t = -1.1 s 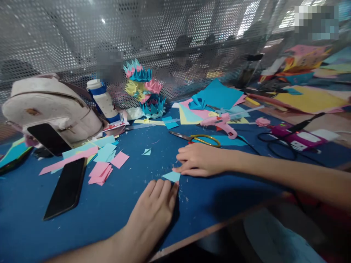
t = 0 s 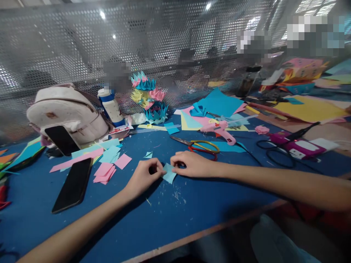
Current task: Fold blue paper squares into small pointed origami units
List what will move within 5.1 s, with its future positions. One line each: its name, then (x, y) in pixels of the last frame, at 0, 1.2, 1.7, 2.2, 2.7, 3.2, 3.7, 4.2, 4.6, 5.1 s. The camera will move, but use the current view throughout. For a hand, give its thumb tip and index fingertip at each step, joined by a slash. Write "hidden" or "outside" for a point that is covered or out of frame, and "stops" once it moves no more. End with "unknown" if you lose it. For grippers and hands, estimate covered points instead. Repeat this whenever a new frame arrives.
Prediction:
left hand: (167, 170)/(165, 167) (153, 176)/(161, 174) (165, 172)/(163, 169) (161, 170)/(161, 172) (162, 166)/(165, 170) (160, 171)/(166, 170) (160, 179)/(168, 175) (160, 177)/(168, 176) (160, 183)/(167, 177) (159, 185)/(167, 177)
right hand: (173, 170)/(178, 172) (179, 172)/(181, 173) (170, 168)/(175, 170) (173, 170)/(180, 171) (173, 169)/(168, 171) (173, 173)/(168, 173) (172, 176)/(168, 174) (173, 176)/(169, 175) (176, 175)/(176, 174) (174, 178)/(170, 172)

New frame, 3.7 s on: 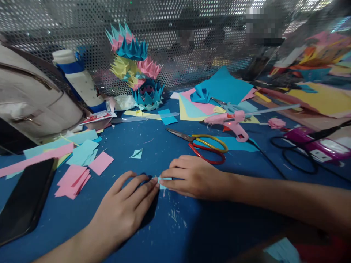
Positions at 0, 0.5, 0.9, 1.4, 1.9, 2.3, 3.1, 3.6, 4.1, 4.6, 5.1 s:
small light blue paper square: (163, 183) (162, 183) (162, 183) (160, 185) (159, 185) (159, 184) (156, 184) (160, 184) (159, 184) (155, 176) (163, 183)
left hand: (151, 199)/(162, 187) (151, 197)/(162, 188) (151, 207)/(160, 190) (150, 203)/(160, 190) (149, 206)/(160, 189) (149, 205)/(160, 189) (150, 210)/(159, 190) (150, 213)/(159, 191) (155, 219)/(163, 202) (144, 210)/(164, 190) (144, 208)/(164, 193)
right hand: (167, 188)/(161, 184) (169, 187)/(163, 184) (173, 188)/(173, 183) (171, 196)/(165, 183) (170, 189)/(170, 184) (172, 188)/(171, 185) (162, 189)/(156, 182) (174, 189)/(167, 180) (156, 196)/(162, 179) (158, 177)/(163, 177) (161, 183)/(164, 179)

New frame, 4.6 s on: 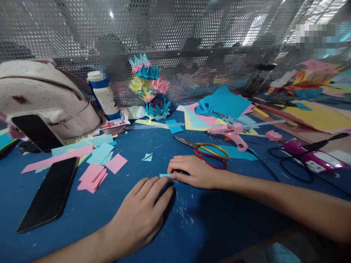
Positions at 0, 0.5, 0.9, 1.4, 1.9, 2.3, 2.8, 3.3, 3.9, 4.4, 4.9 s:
small light blue paper square: (166, 176) (173, 183) (173, 185) (178, 190) (179, 193) (179, 194) (183, 196) (183, 197) (183, 196) (177, 196) (183, 195)
left hand: (157, 204)/(174, 188) (156, 203)/(174, 191) (165, 215)/(178, 203) (168, 212)/(179, 201) (163, 207)/(176, 198) (164, 205)/(175, 196) (167, 210)/(178, 201) (167, 214)/(177, 207) (173, 223)/(184, 209) (175, 230)/(186, 212) (176, 232)/(186, 212)
right hand: (169, 176)/(172, 178) (171, 183)/(173, 180) (171, 178)/(178, 185) (181, 190)/(193, 189) (183, 185)/(184, 183) (182, 184)/(184, 185) (191, 192)/(184, 193) (192, 200)/(187, 197) (192, 200)/(190, 198) (181, 203)/(177, 197) (194, 190)/(191, 193)

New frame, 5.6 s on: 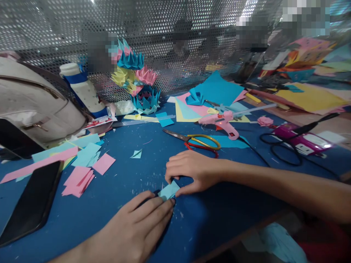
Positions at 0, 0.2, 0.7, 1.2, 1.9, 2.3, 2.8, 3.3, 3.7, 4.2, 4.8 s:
small light blue paper square: (169, 191) (168, 191) (167, 184) stops
left hand: (165, 231)/(175, 213) (166, 230)/(175, 210) (153, 209)/(171, 195) (154, 211)/(169, 192) (152, 209)/(169, 193) (151, 210)/(169, 193) (149, 208)/(168, 192) (159, 208)/(169, 184) (159, 209)/(169, 183) (159, 208)/(169, 184) (158, 206)/(167, 185)
right hand: (174, 197)/(172, 185) (170, 186)/(173, 184) (165, 175)/(170, 177) (168, 180)/(167, 177) (171, 179)/(168, 180) (170, 180)/(167, 182) (171, 182)/(169, 180) (170, 183)/(169, 182) (170, 179)/(166, 177) (169, 178)/(165, 177) (169, 177)/(172, 178)

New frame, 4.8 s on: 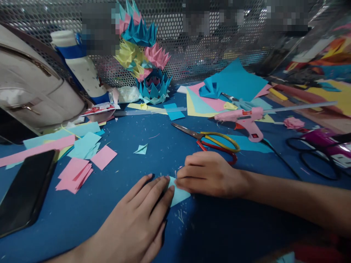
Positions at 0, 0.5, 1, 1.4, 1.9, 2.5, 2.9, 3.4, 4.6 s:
small light blue paper square: (178, 191) (178, 192) (179, 192) (179, 192) (179, 192) (178, 195) (186, 194) (184, 196) (182, 195)
left hand: (167, 217)/(177, 191) (166, 217)/(176, 192) (166, 219)/(177, 193) (166, 216)/(179, 191) (161, 218)/(178, 192) (174, 182)/(172, 182) (176, 184)/(168, 194) (173, 207)/(181, 197) (166, 205)/(178, 193)
right hand: (180, 182)/(183, 183) (180, 181)/(184, 183) (184, 183)/(180, 186) (185, 192)/(183, 187) (186, 191)/(189, 188) (180, 181)/(187, 179) (182, 182)/(185, 182) (179, 185)/(184, 181) (185, 190)/(185, 187)

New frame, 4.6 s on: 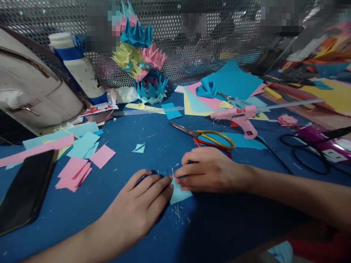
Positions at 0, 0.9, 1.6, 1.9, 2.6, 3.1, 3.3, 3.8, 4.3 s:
small light blue paper square: (179, 191) (179, 191) (181, 191) (180, 191) (183, 195) (180, 194) (180, 193) (181, 193) (183, 182)
left hand: (163, 200)/(175, 189) (163, 202)/(176, 190) (159, 204)/(182, 191) (158, 206)/(181, 197) (162, 207)/(184, 193) (163, 216)/(186, 205) (164, 217)/(185, 203) (163, 207)/(179, 195) (165, 211)/(180, 193)
right hand: (181, 185)/(182, 183) (186, 190)/(182, 186) (191, 186)/(190, 190) (181, 186)/(184, 177) (193, 208)/(185, 192) (194, 197)/(184, 191) (194, 199)/(187, 190) (190, 186)/(191, 188) (182, 175)/(180, 178)

